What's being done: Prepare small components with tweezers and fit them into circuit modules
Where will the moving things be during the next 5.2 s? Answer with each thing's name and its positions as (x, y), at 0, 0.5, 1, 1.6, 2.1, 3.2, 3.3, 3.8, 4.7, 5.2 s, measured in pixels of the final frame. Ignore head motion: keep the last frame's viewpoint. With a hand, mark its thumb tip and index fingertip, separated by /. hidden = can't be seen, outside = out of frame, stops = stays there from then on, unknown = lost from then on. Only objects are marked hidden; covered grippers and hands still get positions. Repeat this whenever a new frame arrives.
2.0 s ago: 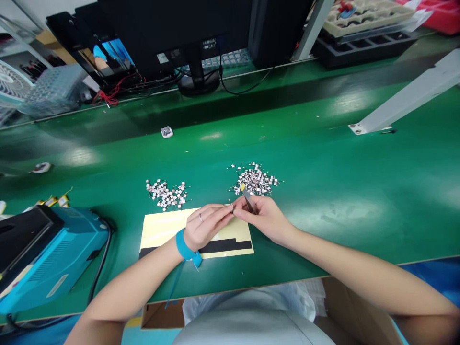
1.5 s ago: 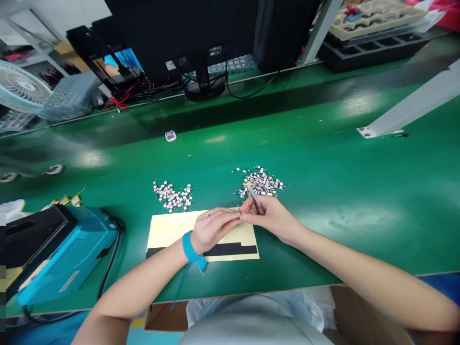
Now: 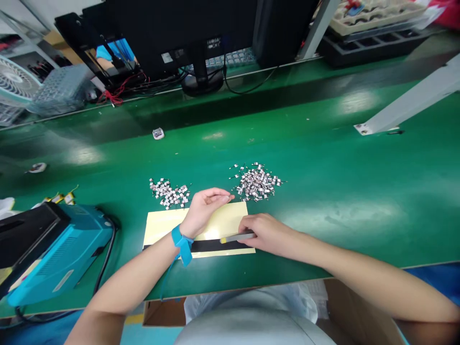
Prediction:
metal tweezers with yellow end: (237, 238) (255, 202) (253, 202) (263, 191) (251, 227) (242, 227) (253, 197) (257, 194) (252, 199) (252, 198)
small silver wired component: (232, 196) (236, 215) (236, 217) (242, 207) hidden hidden hidden hidden hidden hidden
small silver wired component: hidden hidden hidden hidden hidden (225, 195) (228, 199) (238, 208) (235, 211) (236, 212)
left hand: (230, 198)/(229, 196) (233, 220)/(236, 213) (234, 222)/(237, 216) (232, 213)/(238, 209) (188, 186)/(194, 183) (225, 199)/(226, 191) (228, 202)/(227, 191) (237, 215)/(239, 204) (233, 215)/(233, 209) (235, 216)/(236, 212)
right hand: (242, 238)/(242, 237) (241, 220)/(244, 222) (237, 221)/(241, 223) (244, 208)/(261, 208) (247, 228)/(244, 231) (236, 233)/(240, 231) (235, 217)/(238, 210) (242, 204)/(245, 191) (235, 214)/(238, 217) (236, 213)/(241, 210)

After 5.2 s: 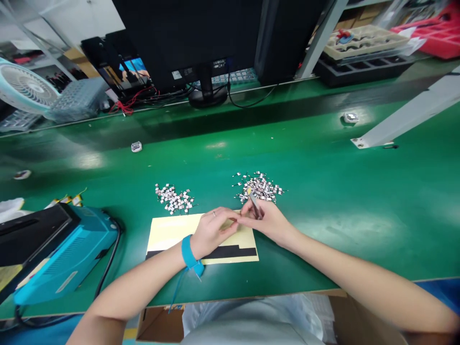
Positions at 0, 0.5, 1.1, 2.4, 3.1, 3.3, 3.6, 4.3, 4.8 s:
metal tweezers with yellow end: (254, 204) (245, 232) (235, 254) (255, 208) (256, 215) (255, 208) (277, 190) (232, 269) (237, 249)
small silver wired component: hidden hidden (230, 209) (236, 222) (237, 224) (237, 225) (255, 197) hidden hidden
small silver wired component: hidden hidden hidden hidden hidden hidden hidden (224, 198) (233, 206)
left hand: (238, 222)/(239, 217) (188, 189)/(188, 191) (226, 208)/(233, 212) (235, 227)/(236, 225) (236, 229)/(238, 228) (239, 228)/(238, 225) (215, 194)/(219, 185) (222, 200)/(226, 197) (232, 210)/(237, 204)
right hand: (238, 219)/(243, 216) (242, 234)/(241, 235) (247, 246)/(244, 250) (237, 227)/(241, 227) (240, 227)/(247, 225) (238, 226)/(241, 221) (253, 202)/(258, 199) (244, 256)/(242, 255) (243, 252)/(244, 251)

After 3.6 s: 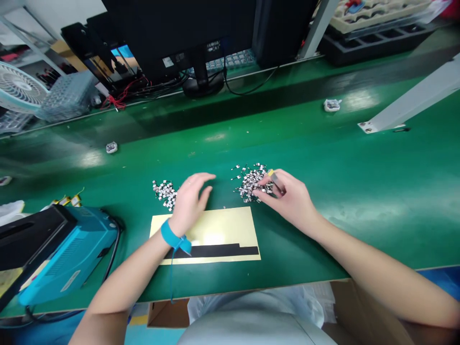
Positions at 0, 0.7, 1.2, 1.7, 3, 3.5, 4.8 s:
metal tweezers with yellow end: (277, 183) (233, 264) (238, 243) (250, 201) (239, 250) (235, 257) (250, 199)
small silver wired component: hidden (222, 193) (232, 201) (234, 209) hidden hidden hidden
small silver wired component: hidden hidden hidden hidden hidden (213, 180) (237, 212)
left hand: (213, 189)/(217, 180) (220, 195)/(224, 192) (231, 205)/(236, 198) (234, 212)/(236, 206) (197, 178)/(192, 176) (212, 183)/(215, 180) (237, 217)/(240, 202)
right hand: (252, 196)/(257, 193) (245, 250)/(242, 249) (244, 246)/(244, 246) (235, 212)/(238, 213) (242, 250)/(241, 241) (251, 248)/(245, 249) (238, 217)/(242, 219)

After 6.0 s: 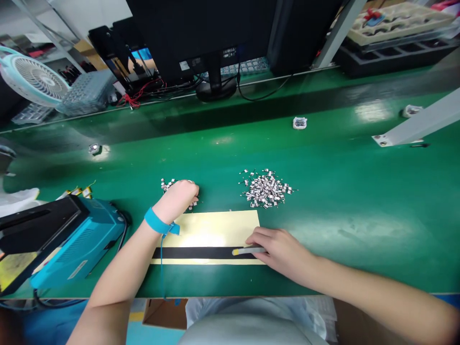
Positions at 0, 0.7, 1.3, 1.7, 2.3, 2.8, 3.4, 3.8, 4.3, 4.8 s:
metal tweezers with yellow end: (249, 250) (240, 258) (260, 207) (259, 208) (262, 205) (267, 206) (235, 265) (253, 218) (261, 205) (261, 206)
small silver wired component: hidden (236, 201) (241, 213) (243, 217) (244, 214) hidden hidden hidden hidden hidden
small silver wired component: hidden hidden hidden hidden hidden hidden (219, 190) (222, 187) (241, 213) (244, 217)
left hand: (195, 196)/(193, 201) (237, 204)/(237, 201) (240, 219)/(239, 212) (243, 221)/(242, 216) (245, 222)/(242, 214) (216, 189)/(214, 186) (215, 190)/(221, 190) (219, 190)/(225, 187) (239, 218)/(248, 203) (242, 221)/(248, 208)
right hand: (258, 251)/(248, 250) (251, 253)/(247, 254) (246, 221)/(250, 224) (245, 219)/(251, 224) (245, 217)/(256, 217) (258, 214)/(262, 216) (249, 256)/(247, 258) (244, 235)/(248, 236) (244, 219)/(247, 220) (243, 222)/(247, 222)

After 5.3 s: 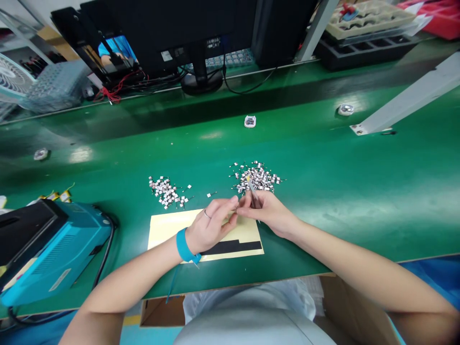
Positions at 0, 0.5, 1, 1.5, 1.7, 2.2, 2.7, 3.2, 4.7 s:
metal tweezers with yellow end: (252, 193) (241, 238) (233, 250) (254, 191) (251, 196) (247, 198) (254, 189) (240, 242) (252, 195)
small silver wired component: (209, 195) (211, 195) (227, 195) (229, 199) (233, 206) (234, 210) (237, 206) hidden hidden
left hand: (235, 213)/(240, 196) (210, 197)/(205, 195) (224, 195)/(230, 196) (231, 203)/(234, 196) (232, 208)/(236, 191) (235, 212)/(238, 189) (236, 210)/(236, 190) (192, 187)/(186, 188) (234, 212)/(233, 200)
right hand: (237, 210)/(248, 210) (243, 235)/(243, 231) (244, 244)/(244, 245) (239, 206)/(243, 208) (236, 209)/(238, 210) (233, 213)/(239, 214) (238, 204)/(247, 204) (248, 240)/(240, 236) (236, 208)/(238, 211)

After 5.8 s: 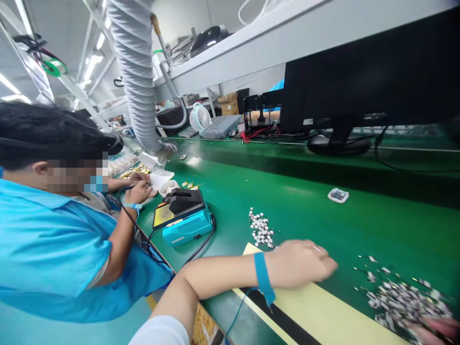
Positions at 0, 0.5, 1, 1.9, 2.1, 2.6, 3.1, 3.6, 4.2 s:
metal tweezers with yellow end: hidden hidden outside (435, 337) (433, 337) outside outside (439, 340) outside
small silver wired component: hidden hidden hidden (372, 311) (378, 315) (383, 325) (390, 337) (389, 342) hidden
left hand: (321, 277)/(323, 270) (276, 244)/(275, 246) (295, 246)/(296, 250) (368, 312)/(368, 303) (367, 311)/(384, 306) (374, 326)/(381, 324) (379, 343)/(399, 343) (381, 343)/(398, 337) (285, 237)/(293, 239)

